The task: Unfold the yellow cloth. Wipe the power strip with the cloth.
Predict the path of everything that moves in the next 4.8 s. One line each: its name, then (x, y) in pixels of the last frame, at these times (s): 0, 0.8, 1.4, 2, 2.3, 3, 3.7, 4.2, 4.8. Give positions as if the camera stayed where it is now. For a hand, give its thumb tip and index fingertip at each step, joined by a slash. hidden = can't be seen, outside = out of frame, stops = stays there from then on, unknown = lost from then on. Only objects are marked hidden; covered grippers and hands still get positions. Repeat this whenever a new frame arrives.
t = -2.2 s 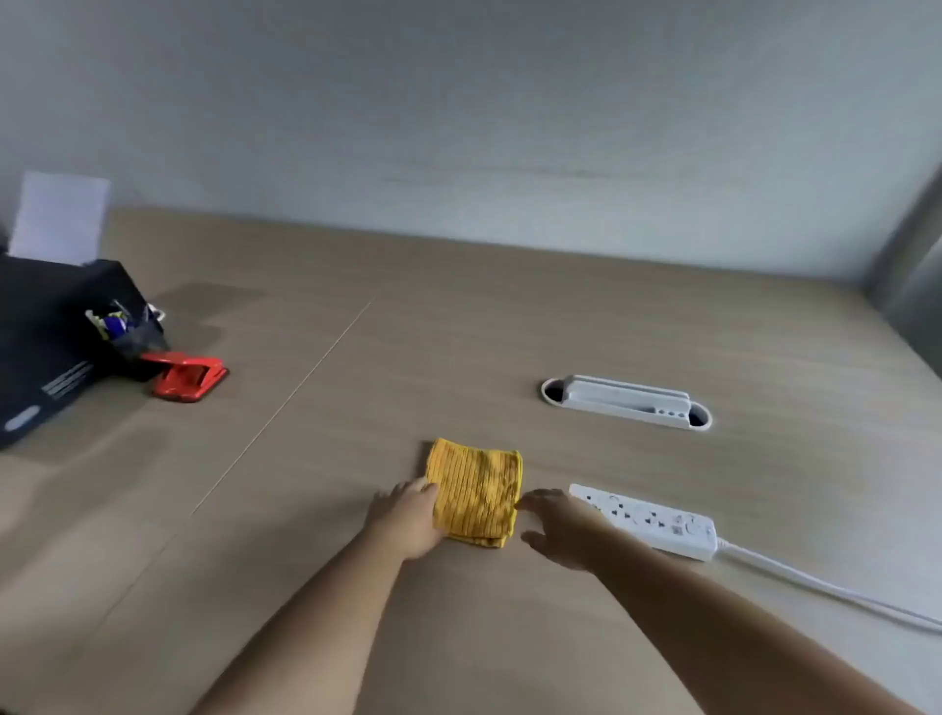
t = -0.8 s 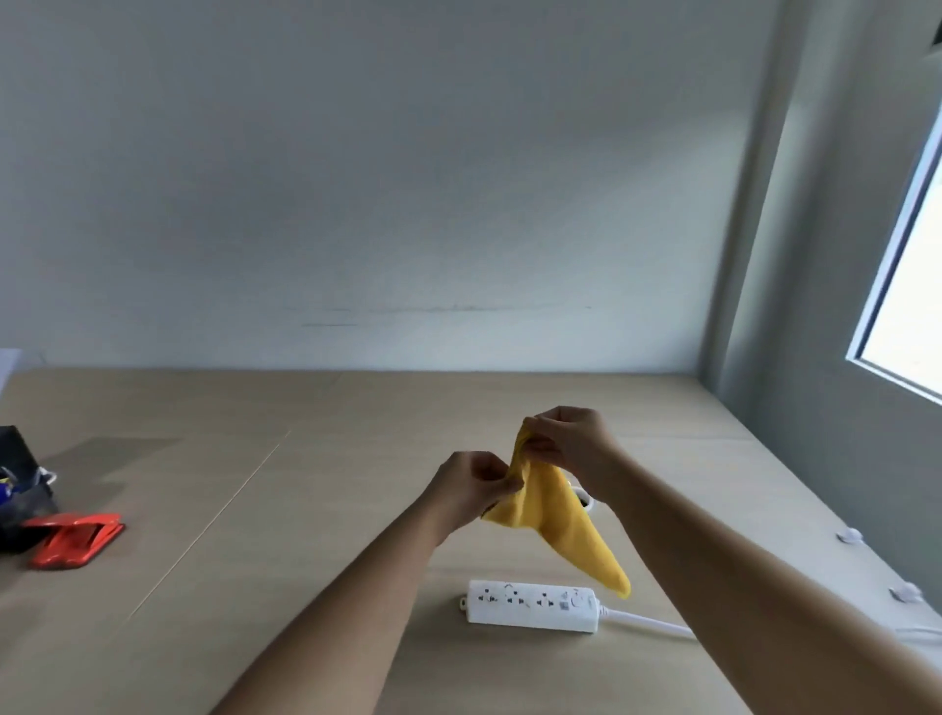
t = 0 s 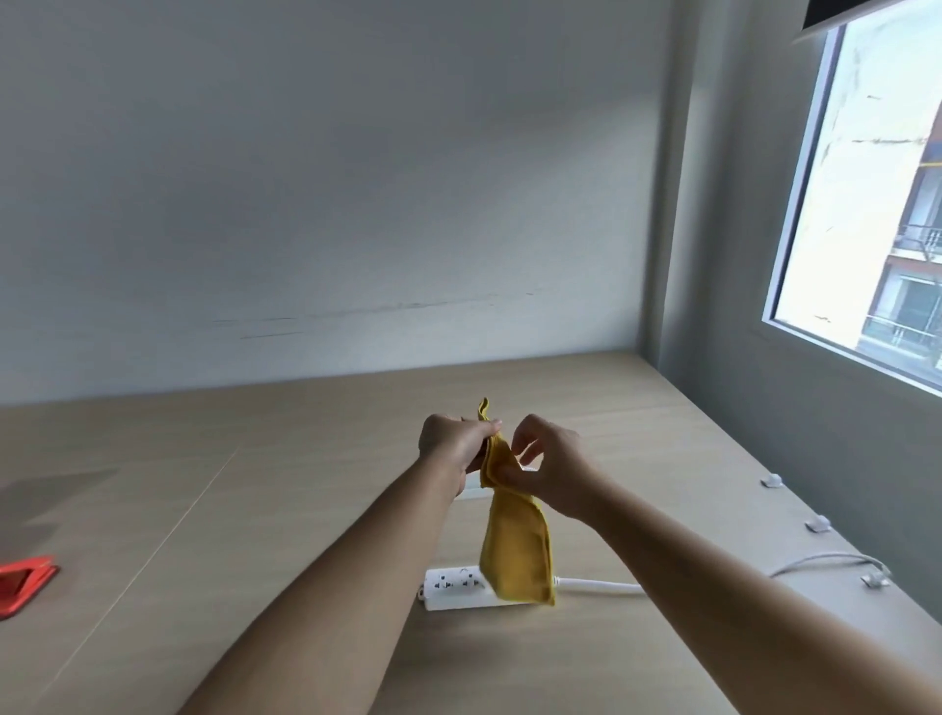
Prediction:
yellow cloth: (515, 534) (502, 534) (529, 491) (484, 471) (513, 462) (527, 468) (477, 565) (492, 565) (528, 558)
left hand: (502, 425)/(487, 433) (489, 414)/(475, 428) (463, 394)/(466, 398) (430, 369)/(439, 366) (436, 455)/(434, 450) (494, 483)/(489, 476) (434, 614)/(426, 570) (446, 608)/(435, 568) (446, 614)/(439, 574)
right hand: (494, 475)/(515, 448) (492, 459)/(498, 450) (598, 395)/(597, 400) (515, 485)/(508, 490) (528, 410)/(516, 414) (524, 448)/(512, 431) (470, 592)/(453, 558) (470, 584)/(436, 563) (485, 550)/(469, 553)

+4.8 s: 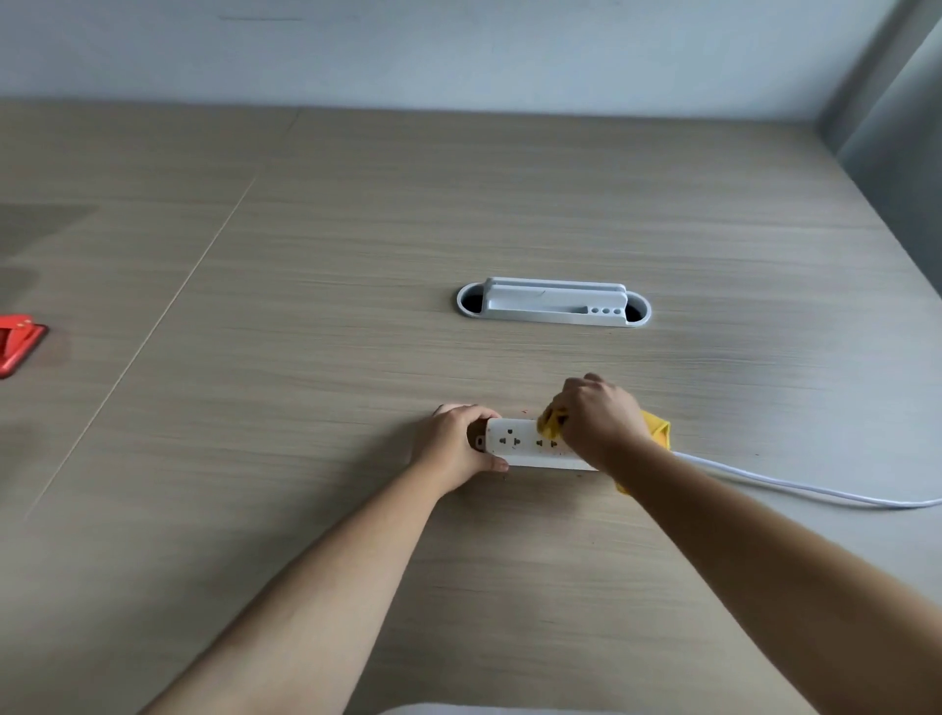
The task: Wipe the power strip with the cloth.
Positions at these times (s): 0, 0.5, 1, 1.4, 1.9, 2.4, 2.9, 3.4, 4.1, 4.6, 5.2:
yellow cloth: (633, 433) (590, 421) (561, 432) (556, 431) (578, 455) (574, 418) (560, 428) (559, 426) (578, 439) (646, 437) (634, 421)
left hand: (511, 473)/(505, 422) (509, 470)/(501, 421) (507, 467)/(495, 419) (504, 471)/(495, 420) (503, 471)/(495, 426) (502, 467)/(490, 417) (502, 470)/(487, 417) (501, 470)/(485, 418) (519, 459)/(508, 418) stops
right hand: (574, 411)/(549, 406) (552, 410)/(522, 396) (539, 447)/(497, 409) (532, 436)/(490, 413) (542, 447)/(519, 450) (545, 426)/(507, 411) (534, 456)/(480, 431) (529, 449)/(483, 428) (556, 478)/(510, 441) (622, 466)/(589, 423) (610, 436)/(576, 395)

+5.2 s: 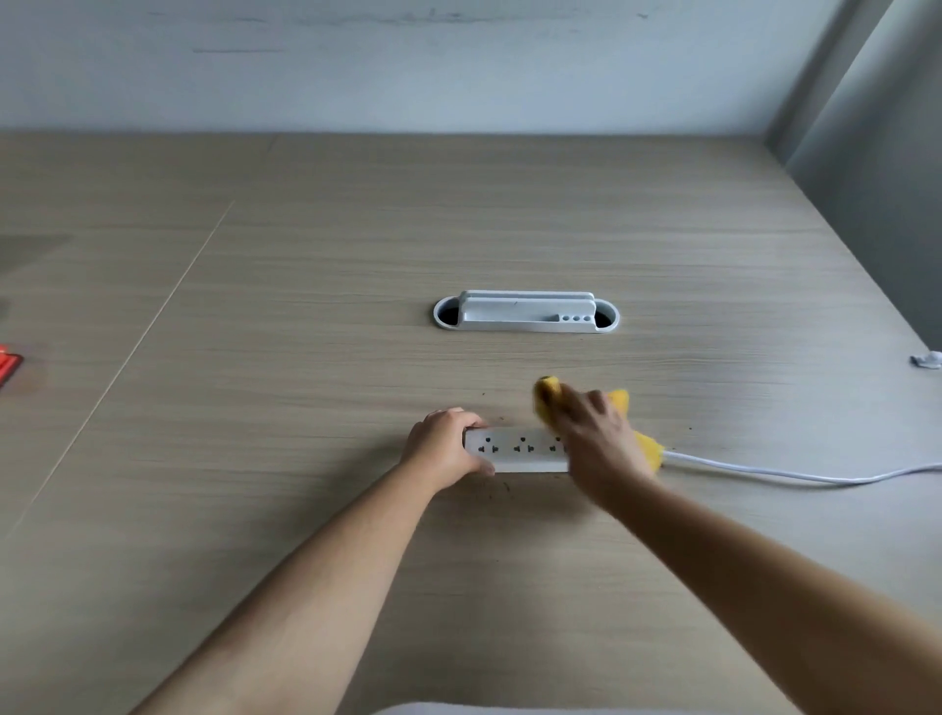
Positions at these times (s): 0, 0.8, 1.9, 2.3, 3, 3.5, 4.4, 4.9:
yellow cloth: (603, 420) (597, 440) (638, 451) (650, 461) (662, 457) (661, 476) (630, 457) (619, 450)
right hand: (582, 436)/(549, 399) (567, 461)/(542, 420) (620, 495)/(586, 440) (635, 502)/(597, 445) (640, 486)/(614, 437) (637, 523)/(606, 462) (617, 495)/(582, 442) (610, 501)/(584, 451)

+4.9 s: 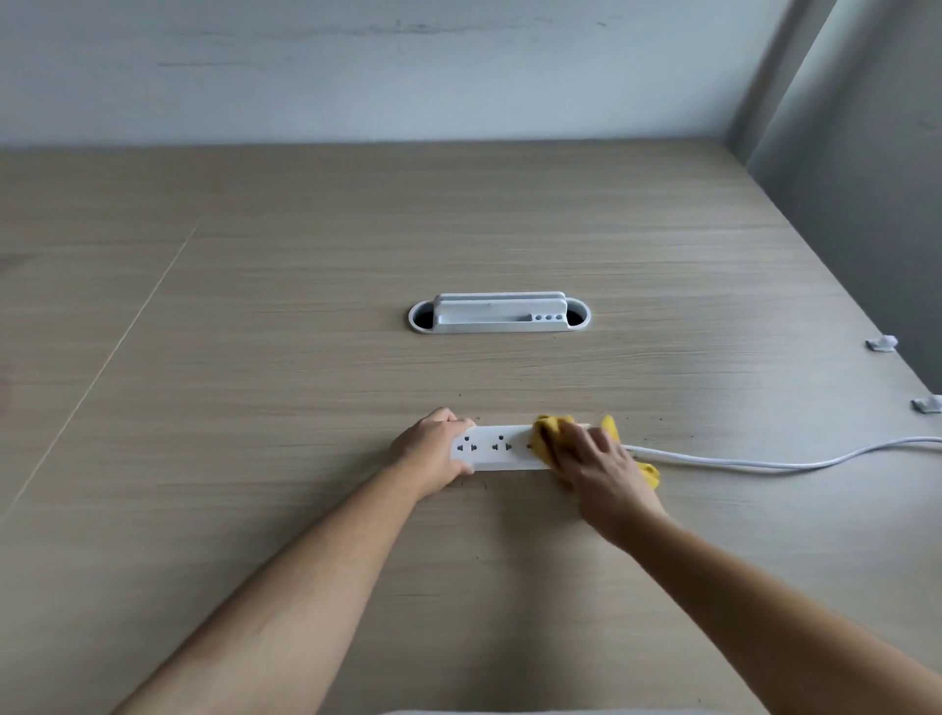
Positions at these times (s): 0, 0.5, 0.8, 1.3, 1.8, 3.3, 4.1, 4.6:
yellow cloth: (592, 442) (509, 437) (587, 436) (613, 432) (680, 450) (663, 470) (780, 501) (869, 505)
left hand: (473, 467)/(475, 423) (465, 465)/(416, 377) (466, 474)/(466, 416) (466, 468)/(470, 425) (464, 468)/(471, 429) (575, 454)/(568, 436) (573, 453)/(569, 439) (710, 460)/(707, 450)
right hand: (585, 493)/(558, 446) (490, 464)/(454, 433) (588, 476)/(543, 451) (592, 459)/(568, 426) (659, 465)/(646, 426) (615, 446)/(623, 451) (721, 467)/(735, 490) (808, 467)/(806, 478)

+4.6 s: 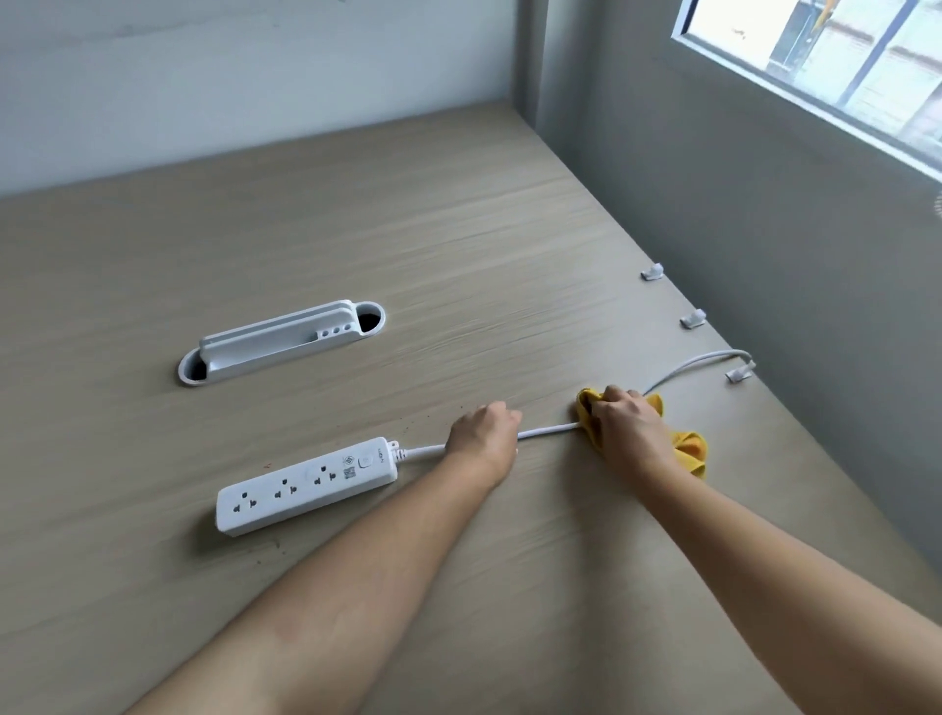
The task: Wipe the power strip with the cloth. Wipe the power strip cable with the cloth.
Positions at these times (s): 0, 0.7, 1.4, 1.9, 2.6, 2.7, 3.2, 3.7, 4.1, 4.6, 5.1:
yellow cloth: (648, 433) (677, 428) (635, 434) (467, 490) (462, 569) (417, 612) (394, 616) (462, 651) (425, 661) (270, 570) outside
left hand: (506, 437)/(507, 425) (507, 430)/(515, 434) (397, 482)/(364, 424) (342, 491)/(336, 450) (334, 561)/(345, 537) (310, 606)/(328, 587) (388, 688)/(368, 645) (376, 643)/(365, 568) (329, 642)/(306, 663) outside/(6, 494) outside
right hand: (595, 414)/(599, 423) (616, 408)/(615, 410) (589, 419)/(585, 424) (430, 447)/(442, 465) (442, 512)/(434, 508) (404, 550)/(393, 534) (416, 675)/(431, 658) (406, 539)/(393, 540) (460, 499)/(454, 518) (516, 358)/(505, 316) (506, 666)/(510, 689)

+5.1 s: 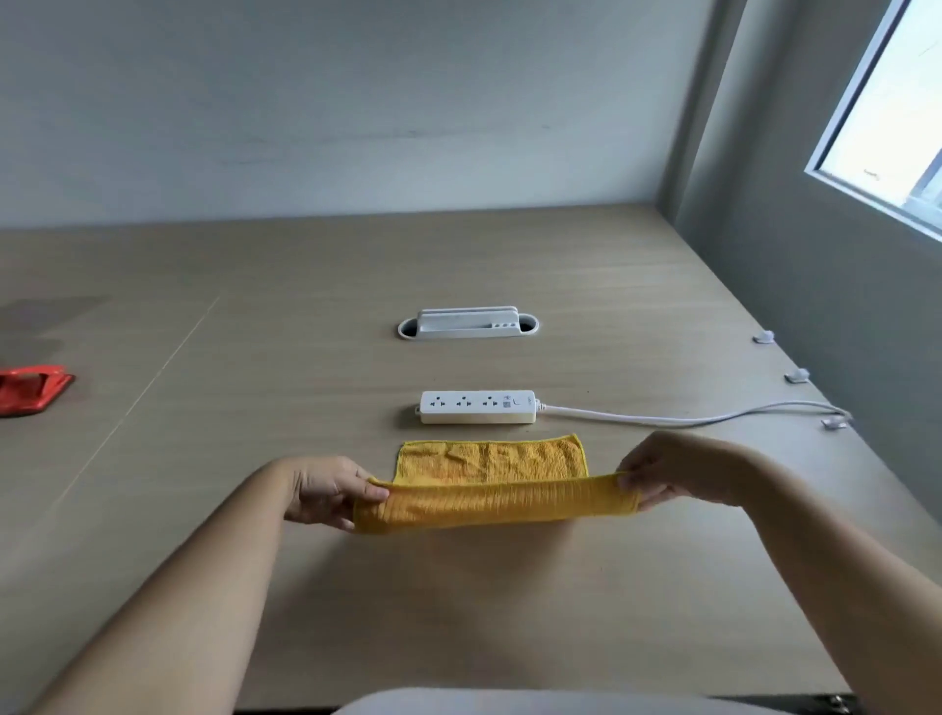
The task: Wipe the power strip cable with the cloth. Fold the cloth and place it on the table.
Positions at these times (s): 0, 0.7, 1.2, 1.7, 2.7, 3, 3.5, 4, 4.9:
yellow cloth: (493, 484) (486, 533) (462, 530) (470, 535) (425, 525) (361, 452) (357, 437) (342, 427) (342, 427)
white power strip with cable: (477, 407) (477, 407) (477, 407) (477, 407) (477, 407) (477, 407) (477, 407) (477, 407) (668, 365)
left hand: (395, 502)/(387, 513) (397, 486)/(386, 474) (595, 490)/(568, 498) (540, 468)/(537, 483) (389, 482)/(379, 496) (322, 413)/(311, 421) (338, 457)/(318, 413) (420, 414)/(416, 371) (633, 382)/(615, 349)
right hand: (615, 490)/(618, 496) (575, 487)/(584, 485) (590, 564)/(605, 572) (540, 541)/(554, 544) (444, 485)/(452, 489) (379, 413)/(386, 410) (358, 443)/(367, 412) (471, 398)/(477, 367) (712, 384)/(705, 345)

